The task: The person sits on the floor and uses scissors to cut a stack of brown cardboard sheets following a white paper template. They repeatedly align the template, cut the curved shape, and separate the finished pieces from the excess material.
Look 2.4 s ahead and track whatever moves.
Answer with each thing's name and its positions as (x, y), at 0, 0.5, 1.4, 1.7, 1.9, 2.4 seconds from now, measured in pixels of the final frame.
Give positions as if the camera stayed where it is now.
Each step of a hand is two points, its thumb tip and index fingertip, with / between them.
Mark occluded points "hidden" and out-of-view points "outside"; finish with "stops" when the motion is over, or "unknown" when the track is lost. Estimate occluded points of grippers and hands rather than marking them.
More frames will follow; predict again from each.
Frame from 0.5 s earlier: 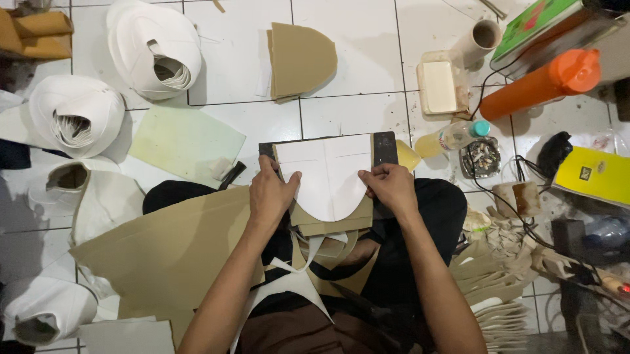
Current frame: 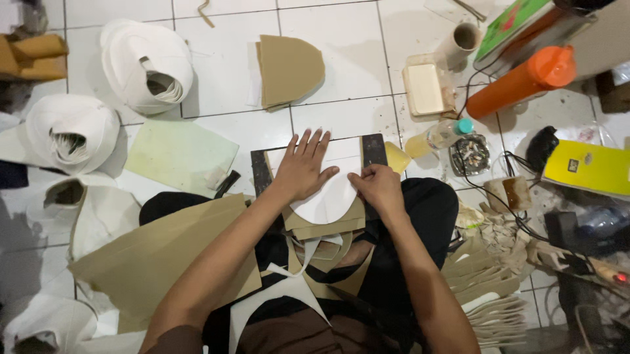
stack of brown cardboard sheets with white paper template: (322, 187) (321, 186) (329, 190) (354, 236) (365, 247) (250, 153)
left hand: (338, 170)/(327, 136) (334, 166)/(326, 138) (322, 184)/(319, 133) (331, 253)/(328, 238) (334, 255)/(342, 244) (257, 185)/(244, 166)
right hand: (352, 176)/(362, 180) (345, 198)/(367, 194) (339, 202)/(343, 189) (377, 237)/(373, 226) (384, 223)/(377, 207) (397, 336)/(393, 312)

